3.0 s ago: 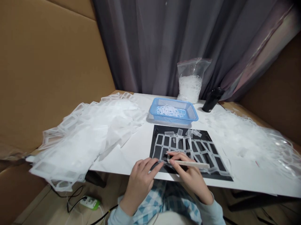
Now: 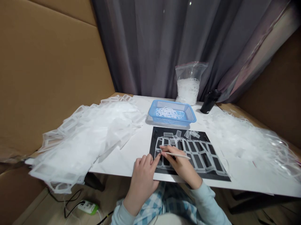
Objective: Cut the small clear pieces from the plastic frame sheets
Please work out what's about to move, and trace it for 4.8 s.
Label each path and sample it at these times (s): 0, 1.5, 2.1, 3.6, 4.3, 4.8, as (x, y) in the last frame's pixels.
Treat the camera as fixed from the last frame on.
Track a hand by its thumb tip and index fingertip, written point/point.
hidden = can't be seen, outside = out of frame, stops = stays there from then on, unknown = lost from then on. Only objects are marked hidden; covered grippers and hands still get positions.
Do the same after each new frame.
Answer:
white craft knife: (175, 155) (203, 160) (187, 157) (184, 165) (185, 160) (187, 164)
left hand: (152, 175)/(160, 155) (175, 178)/(175, 161) (174, 177)/(175, 162) (176, 176)/(173, 161) (176, 176)/(171, 160) (175, 176)/(170, 161)
right hand: (163, 153)/(161, 154) (187, 154)/(185, 157) (174, 154)/(171, 156) (172, 156)/(167, 153) (173, 156)/(169, 156) (178, 155)/(172, 152)

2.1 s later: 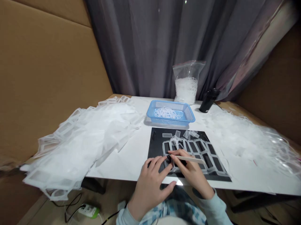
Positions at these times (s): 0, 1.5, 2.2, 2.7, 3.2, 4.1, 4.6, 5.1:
white craft knife: (187, 159) (183, 167) (185, 161) (187, 166) (226, 168) (179, 171) (171, 156) (190, 157)
left hand: (174, 180)/(174, 164) (176, 179)/(173, 163) (175, 179)/(170, 162) (175, 178)/(170, 163) (173, 174)/(169, 161) (169, 183)/(173, 184) (161, 179)/(165, 178) (162, 176)/(160, 158)
right hand: (173, 156)/(170, 158) (172, 158)/(167, 154) (172, 157)/(168, 158) (177, 156)/(171, 153) (210, 148)/(207, 146) (165, 163)/(163, 156) (163, 149)/(166, 142) (171, 143)/(167, 146)

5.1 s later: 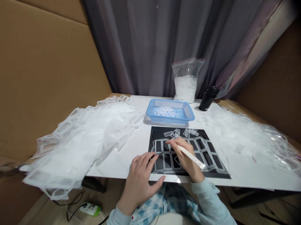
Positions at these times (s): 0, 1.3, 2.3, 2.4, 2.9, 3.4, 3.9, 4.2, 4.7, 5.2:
white craft knife: (189, 155) (172, 156) (212, 153) (204, 150) (183, 152) (183, 153) (180, 163) (180, 169) (217, 154) (221, 151)
left hand: (161, 174)/(160, 157) (149, 172)/(159, 158) (149, 172)/(159, 159) (149, 172)/(159, 158) (161, 173)/(166, 158) (161, 173)/(166, 157) (161, 173)/(166, 158) (159, 173)/(165, 159) stops
right hand: (171, 142)/(167, 145) (160, 155)/(157, 157) (200, 138)/(195, 133) (190, 138)/(184, 135) (169, 150)/(165, 152) (169, 151)/(164, 152) (166, 157)/(160, 153) (168, 159)/(160, 154) (202, 139)/(197, 134) (209, 138)/(202, 135)

